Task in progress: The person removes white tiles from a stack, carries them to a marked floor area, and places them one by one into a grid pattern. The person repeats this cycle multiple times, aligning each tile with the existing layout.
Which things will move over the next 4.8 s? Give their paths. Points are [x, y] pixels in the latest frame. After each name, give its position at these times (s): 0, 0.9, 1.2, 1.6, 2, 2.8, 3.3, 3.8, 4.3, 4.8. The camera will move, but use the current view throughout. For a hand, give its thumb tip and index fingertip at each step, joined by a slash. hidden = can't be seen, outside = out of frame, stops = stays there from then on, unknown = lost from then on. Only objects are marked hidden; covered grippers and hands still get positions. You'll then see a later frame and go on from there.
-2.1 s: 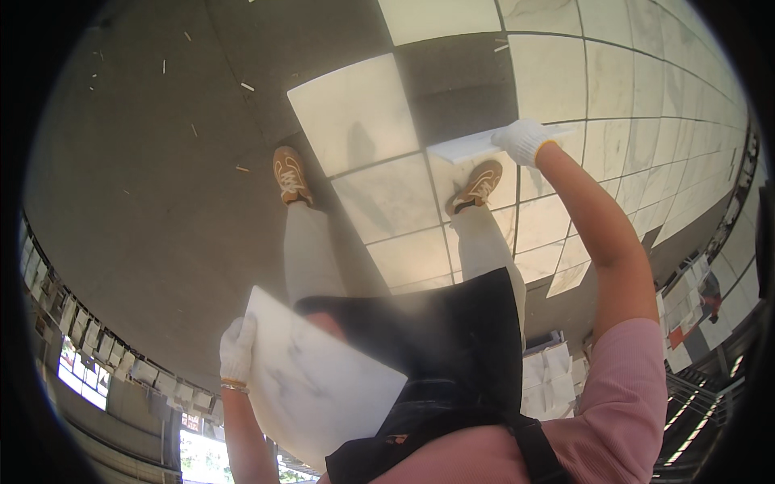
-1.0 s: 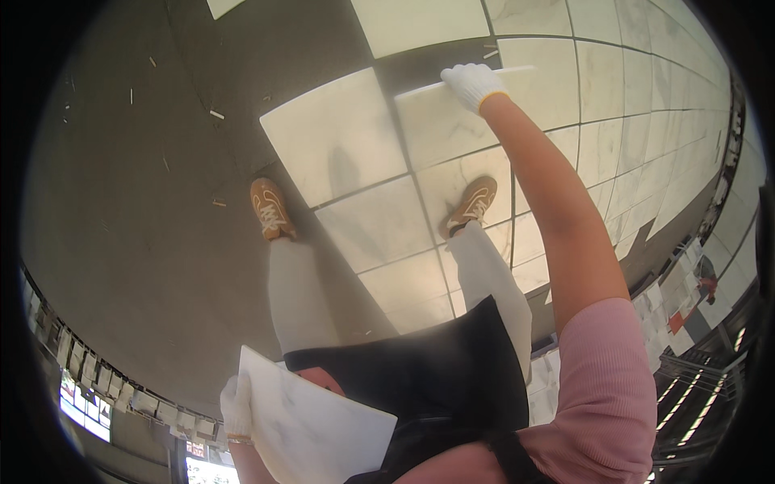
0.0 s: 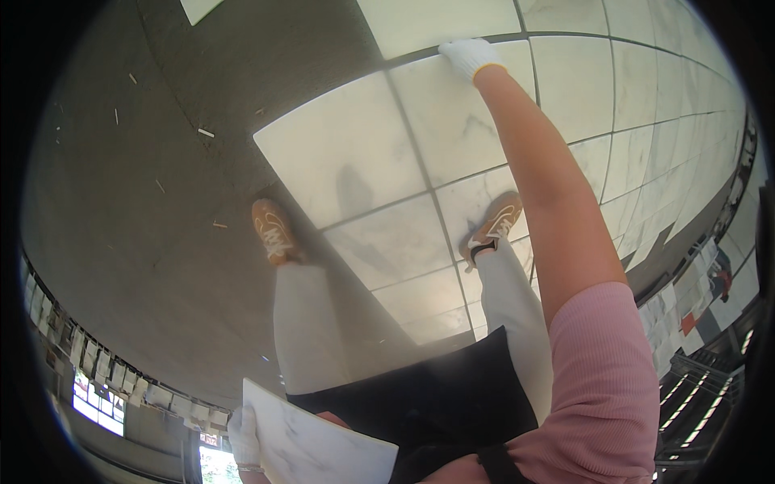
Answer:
white marble tile with grey veins: [315, 444] outside [179, 471] hidden hidden [99, 133] [221, 52] [280, 38] [286, 39] [293, 44]
left hand: [245, 407]/[253, 417] [188, 388]/[207, 379] [123, 353]/[142, 345] unknown
right hand: [460, 56]/[449, 53] outside outside/[193, 458] [128, 462]/[113, 420] [82, 397]/[58, 320] [168, 202]/[170, 206] [275, 123]/[280, 132] [324, 103]/[327, 113] [322, 100]/[322, 116] [319, 100]/[320, 117]

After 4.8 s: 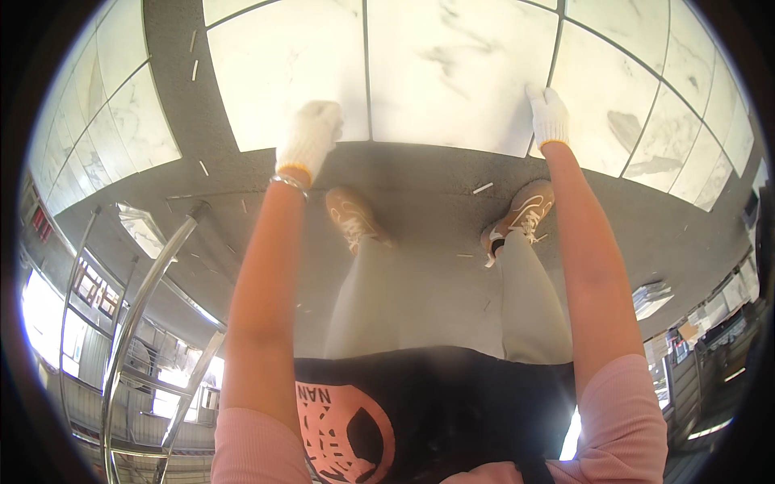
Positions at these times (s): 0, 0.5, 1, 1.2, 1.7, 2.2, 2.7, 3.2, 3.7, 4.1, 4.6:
left hand: [340, 107]/[337, 107] [386, 127]/[369, 114] [360, 188]/[349, 171] [308, 353]/[307, 347] [312, 397]/[317, 382] [229, 332]/[229, 310] [231, 326]/[236, 334] [345, 377]/[348, 376] [482, 385]/[480, 378] [659, 337]/[649, 329] [720, 281]/[725, 246]
right hand: [528, 85]/[535, 94] [529, 86]/[541, 99] [543, 212]/[549, 210] [549, 330]/[550, 327] [606, 362]/[600, 352] [523, 394]/[524, 392] [528, 411]/[522, 407] [513, 379]/[511, 374] [585, 381]/[585, 374] [608, 345]/[607, 341] [647, 345]/[645, 339]

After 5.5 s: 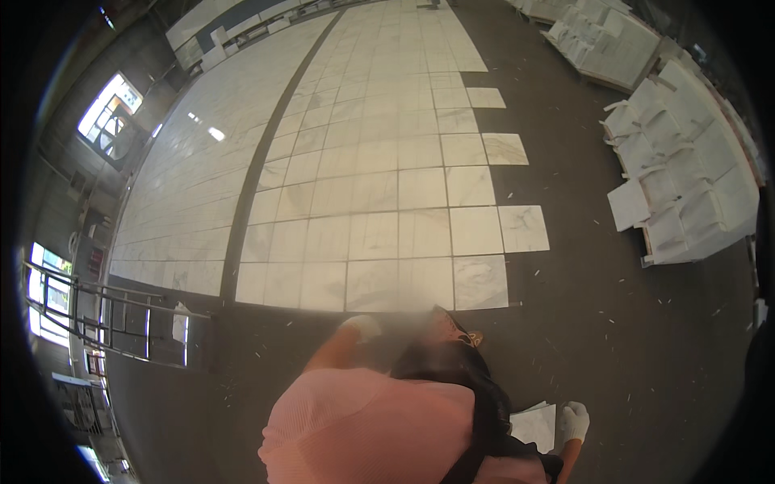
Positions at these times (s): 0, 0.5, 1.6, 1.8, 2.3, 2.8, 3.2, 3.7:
left hand: [371, 339]/[371, 338] [472, 280]/[474, 272] [503, 277]/[500, 278] [522, 234]/[519, 235] [598, 165]/[591, 168] [548, 189]/[549, 195] [535, 166]/[535, 168] [549, 85]/[546, 89]
right hand: [567, 409]/[569, 404] [539, 441]/[539, 438] [647, 306]/[647, 305] [643, 314]/[642, 315] [637, 323]/[634, 325] [649, 200]/[649, 200] [631, 170]/[631, 172] [619, 196]/[619, 199]

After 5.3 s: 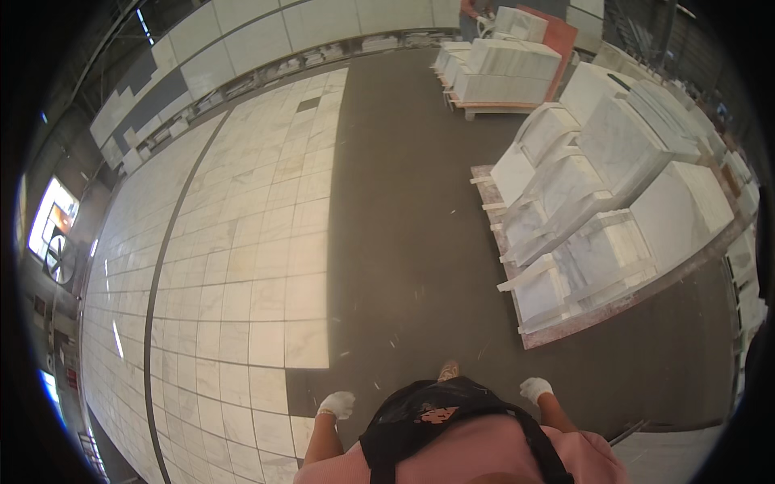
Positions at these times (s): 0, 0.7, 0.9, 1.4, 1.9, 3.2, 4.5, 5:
left hand: [343, 410]/[339, 410] [326, 297]/[326, 299] [338, 216]/[340, 216] [352, 228]/[352, 230] [346, 164]/[346, 166] [367, 102]/[366, 101] [401, 82]/[401, 81] [469, 32]/[473, 36]
right hand: [520, 395]/[521, 393] [494, 309]/[497, 310] [500, 309]/[504, 311] [463, 142]/[461, 142] [463, 154]/[464, 158] [455, 109]/[458, 113] [494, 54]/[502, 53] [502, 54]/[510, 53]

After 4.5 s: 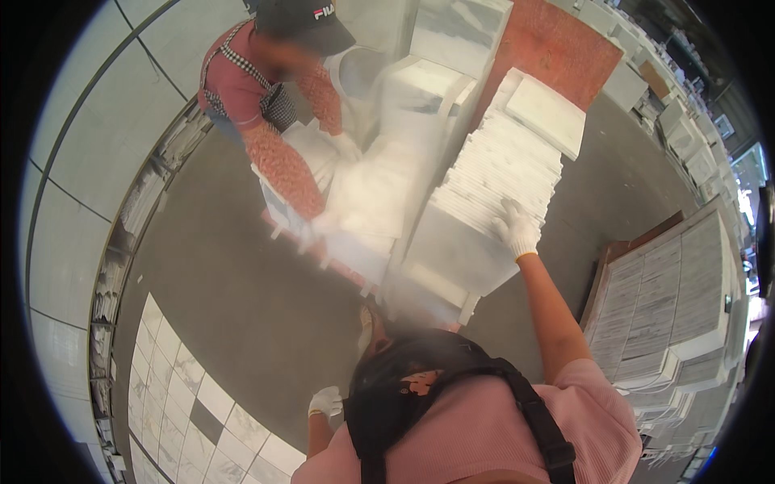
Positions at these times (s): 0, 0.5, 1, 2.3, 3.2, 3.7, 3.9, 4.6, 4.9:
white marble tile: hidden [399, 111] [409, 101] [397, 132] [398, 127] [396, 123] [397, 122] [387, 114] [394, 116]
left hand: [340, 399]/[339, 400] [393, 192]/[394, 180] [432, 121]/[431, 101] [397, 138]/[400, 131] [400, 127]/[402, 125] [409, 135]/[406, 132] [405, 135]/[401, 130] [406, 125]/[419, 113] [409, 128]/[417, 113]
right hand: [497, 221]/[505, 201] [497, 192]/[514, 182] [496, 199]/[513, 185] [493, 204]/[511, 187] [490, 199]/[509, 186] [498, 207]/[515, 192] [484, 165]/[494, 150] [434, 107]/[434, 99] [429, 117]/[427, 114]

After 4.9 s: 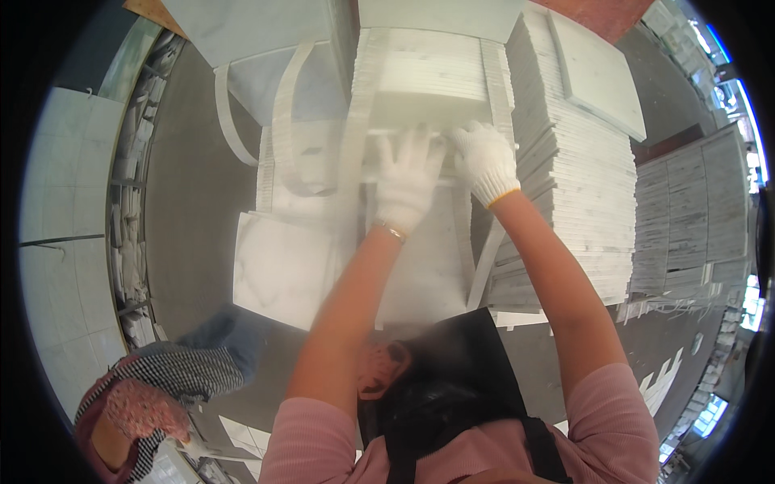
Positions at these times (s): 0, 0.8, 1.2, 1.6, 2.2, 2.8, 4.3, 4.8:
white marble tile: [421, 185] [421, 199] [421, 189] [423, 180] [424, 200] [422, 176] [426, 202] [427, 201]
white marble tile: [426, 134] [422, 187] [422, 179] [424, 169] [425, 190] hidden hidden hidden
white marble tile: [426, 106] [418, 112] [426, 114] [430, 125] [427, 174] [425, 160] hidden hidden
white marble tile: hidden hidden [432, 97] [432, 97] [425, 109] [426, 95] [431, 177] hidden
white marble tile: hidden hidden hidden hidden hidden hidden [424, 107] [421, 128]
left hand: [432, 170]/[434, 139] [425, 181]/[437, 151] [427, 173]/[433, 139] [422, 161]/[431, 129] [424, 185]/[431, 161] [425, 158]/[434, 124] [423, 184]/[428, 166] [425, 181]/[429, 165]
right hand: [464, 148]/[453, 138] [462, 116]/[455, 99] [461, 137]/[457, 124] [464, 156]/[456, 146] [476, 120]/[464, 105] [458, 113]/[452, 101] [476, 110]/[461, 95] [461, 123]/[460, 122]

